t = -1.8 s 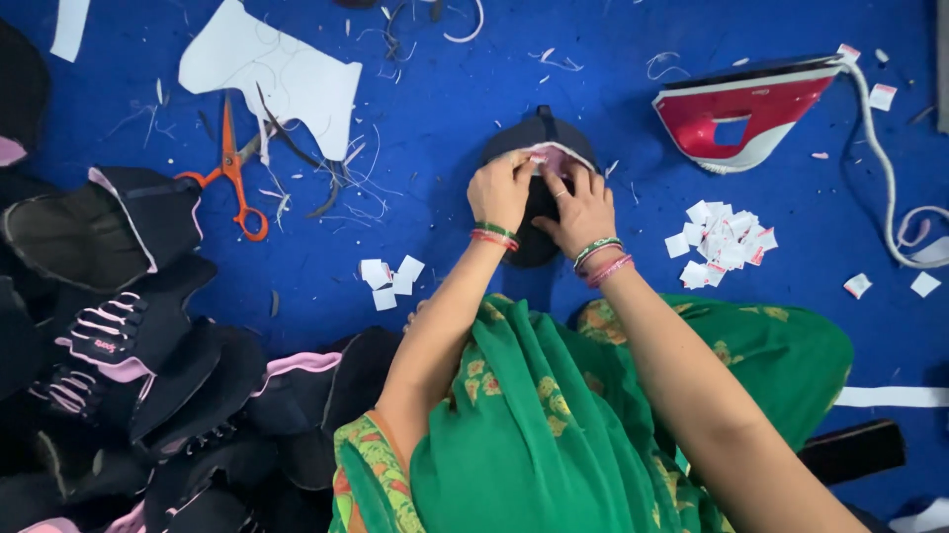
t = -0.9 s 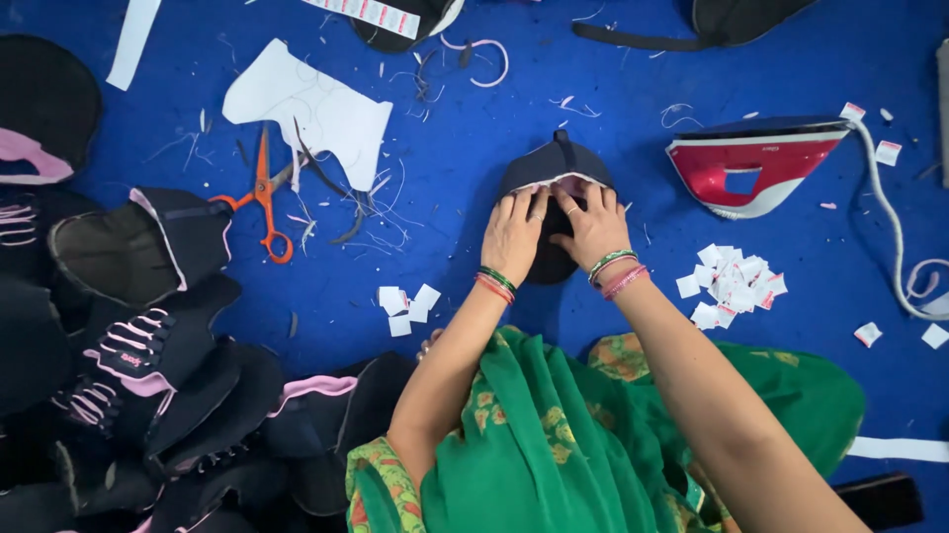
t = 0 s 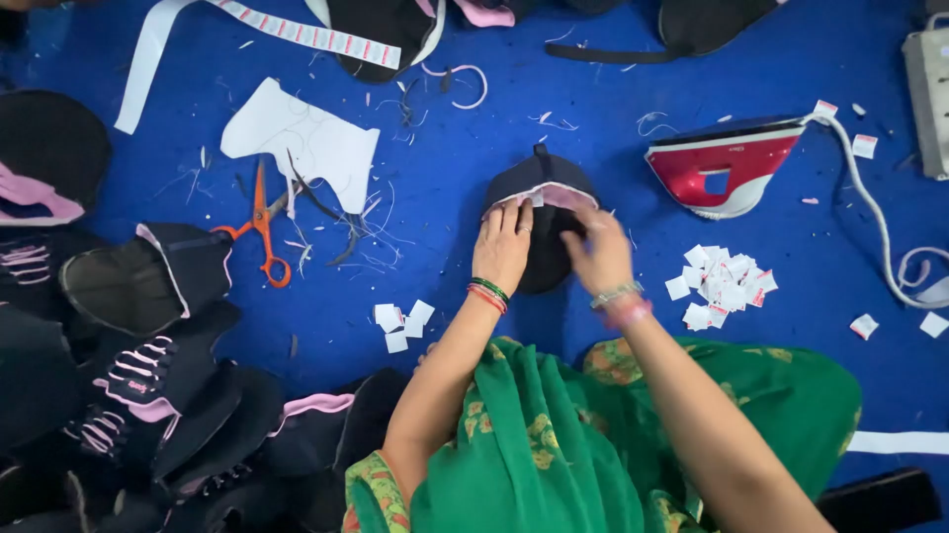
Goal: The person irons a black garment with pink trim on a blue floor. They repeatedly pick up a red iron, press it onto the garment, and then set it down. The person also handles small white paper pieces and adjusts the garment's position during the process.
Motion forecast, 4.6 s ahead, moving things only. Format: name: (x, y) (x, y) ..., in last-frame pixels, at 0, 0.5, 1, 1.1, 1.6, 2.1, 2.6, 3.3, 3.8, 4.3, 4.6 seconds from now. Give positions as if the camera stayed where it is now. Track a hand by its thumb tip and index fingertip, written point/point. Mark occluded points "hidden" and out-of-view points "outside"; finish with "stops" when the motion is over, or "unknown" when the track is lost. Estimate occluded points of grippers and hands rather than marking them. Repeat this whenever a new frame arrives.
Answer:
red and white electric iron: (724, 169) (719, 156) (592, 259) (590, 239) (588, 247) (592, 262) (561, 254) (555, 251) (558, 264) (560, 266) (638, 343)
black shoe upper with pink trim: (540, 218) (542, 217) (543, 214) (543, 215) (545, 214) (544, 216) (546, 222) (539, 226) (541, 226) (547, 215) (505, 233)
small white label: (535, 200) (498, 221) stops
left hand: (520, 229)/(525, 199) (521, 228)/(529, 196) (520, 229)/(530, 195) (521, 230)/(530, 194) (522, 230)/(527, 195) (504, 246)/(512, 212) (509, 250)/(505, 198) (501, 249)/(506, 200) (500, 246)/(501, 201) (512, 235)/(525, 196) (458, 234)/(476, 211)
right hand: (569, 240)/(579, 207) (709, 177)/(741, 172) (577, 237)/(590, 195) (562, 225)/(578, 189) (570, 220)/(592, 183) (572, 227)/(590, 196) (544, 230)/(556, 187) (543, 216)/(560, 183) (545, 219)/(565, 187) (552, 213)/(573, 182) (606, 260)/(626, 222)

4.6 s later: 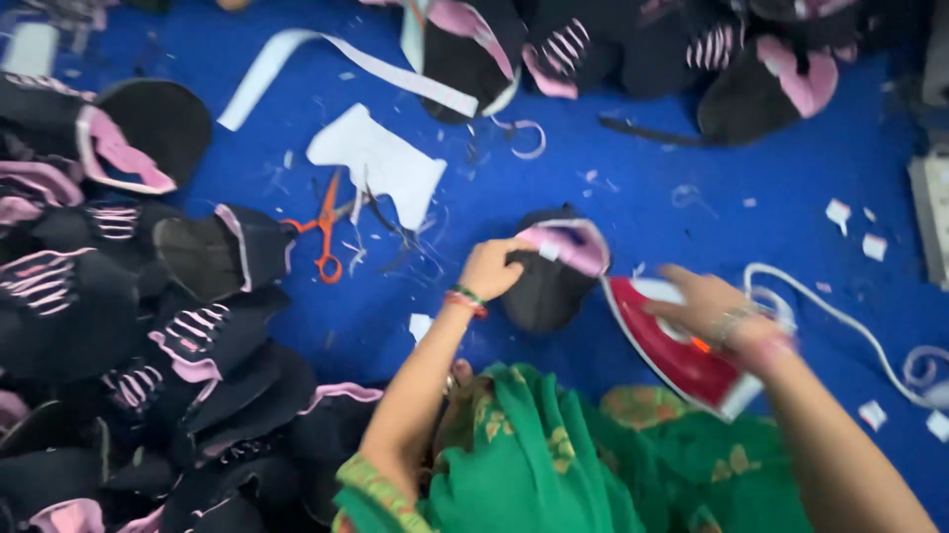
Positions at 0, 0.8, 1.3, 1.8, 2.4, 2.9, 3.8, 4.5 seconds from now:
red and white electric iron: (685, 343) (715, 235) (736, 212) stops
black shoe upper with pink trim: (222, 252) (241, 253) (546, 233) (581, 284) (587, 270) (587, 269) (596, 271) (590, 265)
small white label: (468, 323) (468, 323) (468, 323) (468, 323) (460, 322) (538, 294) (597, 248) (592, 249)
left hand: (513, 263)/(532, 247) (295, 257)/(255, 245) (564, 206)/(557, 195) (566, 293)/(575, 260) (466, 310)/(466, 301) (538, 301)/(533, 291) (591, 239)/(596, 236) (577, 257)/(587, 248)
right hand: (646, 305)/(666, 277) (725, 241)/(730, 227) (643, 287)/(643, 266) (597, 320)/(633, 302) (579, 325)/(586, 261) (580, 325)/(587, 259) stops

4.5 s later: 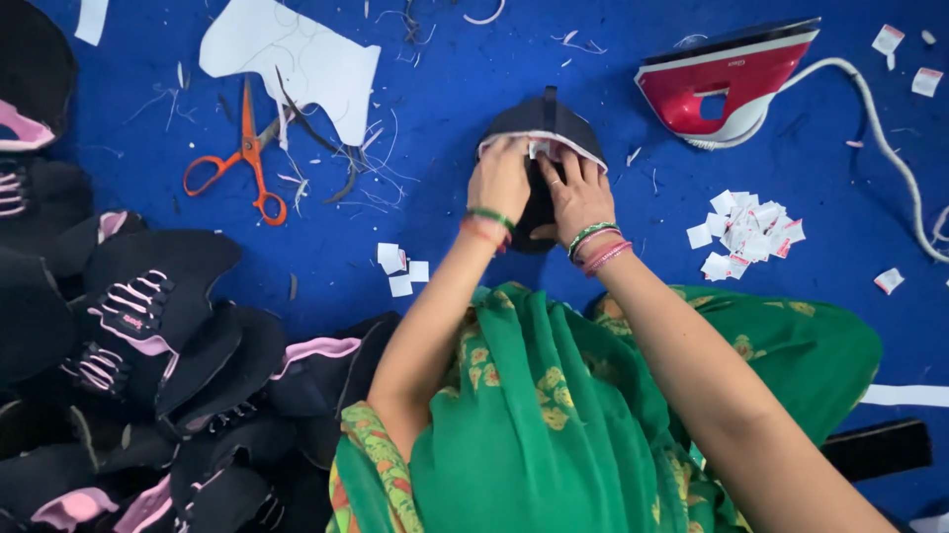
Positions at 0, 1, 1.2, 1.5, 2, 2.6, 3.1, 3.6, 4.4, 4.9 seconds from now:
red and white electric iron: (722, 86) (722, 86) (722, 86) (670, 132) (540, 194) (550, 205) (559, 209) (641, 106) (558, 188) (555, 167)
black shoe upper with pink trim: (540, 167) (546, 159) (546, 159) (542, 154) (542, 148) (543, 151) (544, 144) (547, 143) (542, 131) (544, 130)
small white label: (538, 148) (539, 133) (539, 133) (539, 133) (539, 133) (539, 133) (537, 141) (534, 131) (530, 109) (523, 119)
left hand: (522, 160)/(533, 146) (523, 171)/(531, 140) (523, 169)/(530, 140) (521, 167)/(526, 137) (523, 170)/(523, 134) (519, 178)/(525, 146) (531, 128)/(528, 119) (528, 119)/(528, 114) (526, 105)/(519, 113) (526, 107)/(520, 113)
right hand: (539, 239)/(541, 154) (636, 192)/(667, 171) (692, 146)/(763, 124) (697, 134)/(731, 121) (554, 165)/(575, 123) (561, 163)/(579, 117) (582, 180)/(594, 134) (676, 141)/(708, 116) (582, 183)/(598, 123) (555, 146)/(572, 103)

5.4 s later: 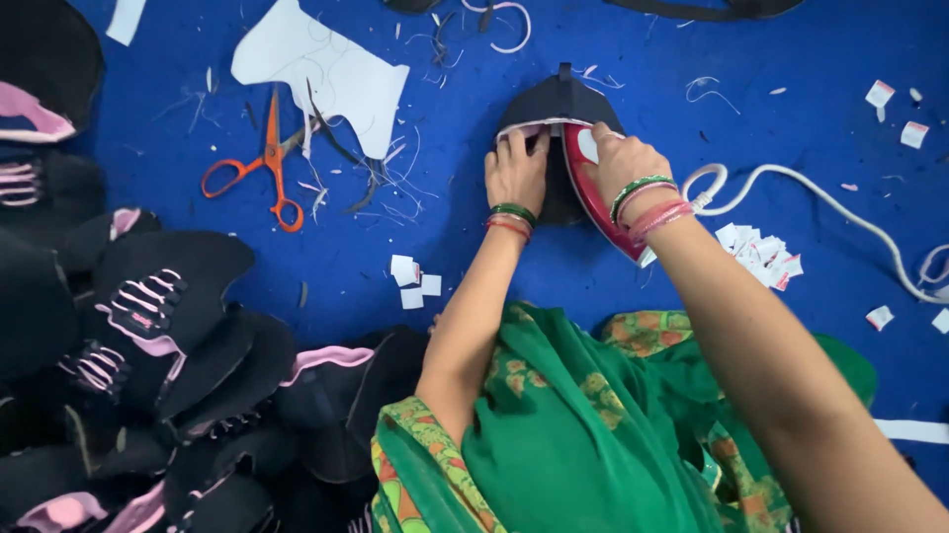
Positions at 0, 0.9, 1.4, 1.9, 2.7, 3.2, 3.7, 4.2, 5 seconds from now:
red and white electric iron: (608, 190) (637, 216) (609, 191) (637, 210) (610, 195) (618, 224) (610, 241) (584, 204) (652, 238)
black shoe upper with pink trim: (558, 148) (570, 168) (567, 177) (575, 176) (565, 183) (558, 183) (563, 183) (562, 179) (568, 171)
left hand: (534, 153)/(545, 131) (546, 191)/(529, 139) (543, 200)/(530, 142) (537, 201)/(531, 142) (531, 202)/(526, 144) (519, 205)/(540, 167) (524, 202)/(519, 157) (520, 201)/(514, 151) (525, 182)/(544, 150)
right hand: (585, 164)/(602, 126) (611, 192)/(628, 154) (572, 187)/(584, 143) (589, 218)/(605, 172) (557, 187)/(582, 145) (584, 199)/(614, 168) (581, 224)/(593, 187) (543, 189)/(562, 146) (627, 219)/(649, 176)

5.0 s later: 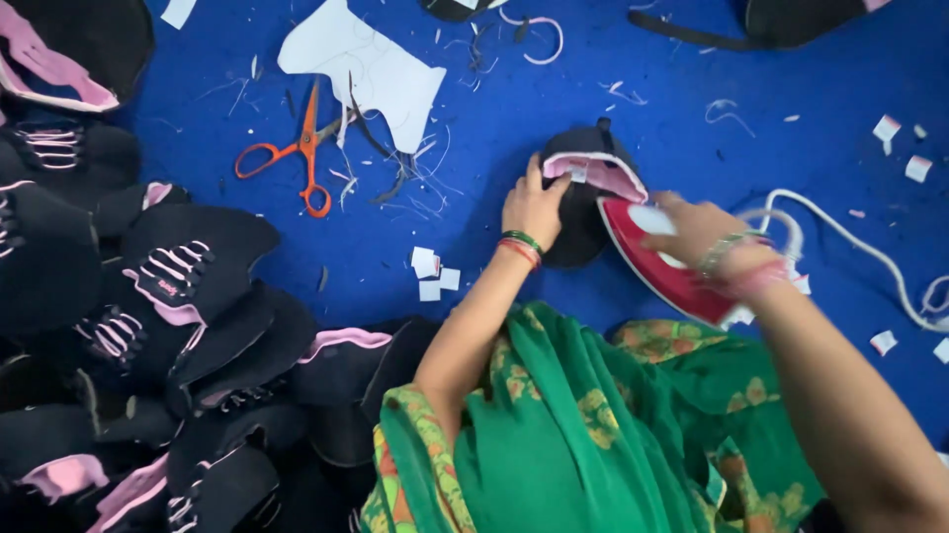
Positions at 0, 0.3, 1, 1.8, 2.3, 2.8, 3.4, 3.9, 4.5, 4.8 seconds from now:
red and white electric iron: (670, 261) (740, 198) (712, 144) (784, 147) stops
black shoe upper with pink trim: (587, 192) (555, 221) hidden hidden hidden hidden hidden hidden hidden hidden
black shoe upper with pink trim and laces: (188, 266) (188, 266) (173, 304) (585, 233) (564, 226) (576, 219) (584, 217) stops
small white label: hidden hidden hidden (438, 280) (438, 280) (455, 279) (534, 262) (585, 200) stops
left hand: (545, 202)/(564, 172) (565, 119)/(567, 120) (217, 281)/(189, 261) (549, 271)/(542, 239) (557, 297)/(562, 261) (446, 274)/(461, 267) (528, 253)/(529, 246) (577, 187)/(579, 186) (563, 230)/(577, 195) (568, 226)/(574, 189)
right hand: (645, 241)/(668, 200) (733, 212)/(758, 189) (715, 173)/(726, 154) (613, 238)/(641, 199) (597, 230)/(607, 199) (568, 256)/(612, 191) (575, 255)/(598, 212) (575, 258)/(600, 211) (579, 257)/(590, 200) (583, 251)/(591, 189)

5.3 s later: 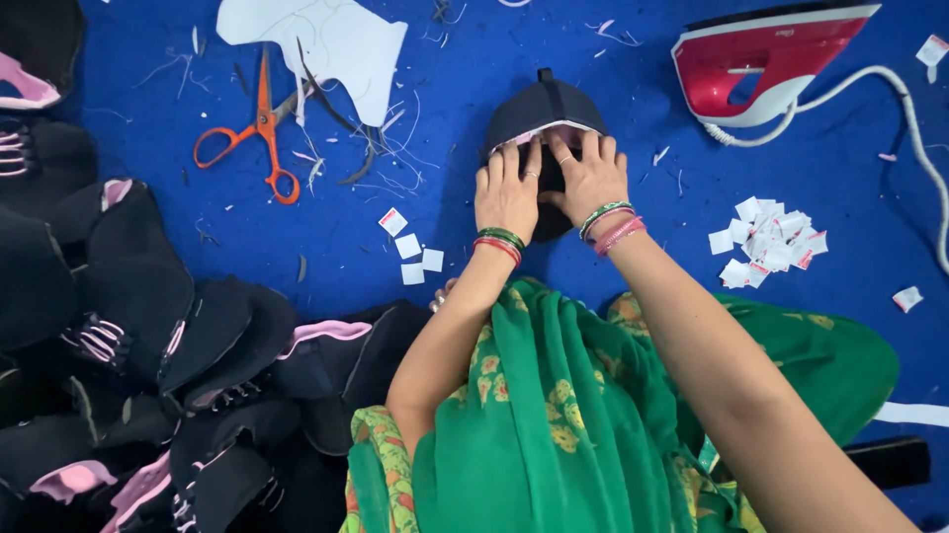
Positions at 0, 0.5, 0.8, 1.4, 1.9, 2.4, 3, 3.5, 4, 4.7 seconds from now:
red and white electric iron: (761, 65) (761, 65) (753, 46) (560, 260) (528, 211) (566, 214) (564, 191) (602, 191) (564, 185) (599, 217)
left hand: (531, 181)/(533, 136) (526, 179)/(534, 132) (526, 175)/(533, 131) (521, 176)/(528, 136) (523, 178)/(526, 141) (519, 179)/(531, 147) (509, 184)/(512, 143) (510, 180)/(509, 135) stops
right hand: (546, 199)/(549, 130) (611, 170)/(639, 146) (714, 89)/(793, 74) (603, 219)/(644, 189) (557, 170)/(597, 145) (567, 171)/(607, 148) (557, 167)/(594, 140) (566, 185)/(600, 163) (556, 155)/(596, 131) (578, 189)/(620, 160)

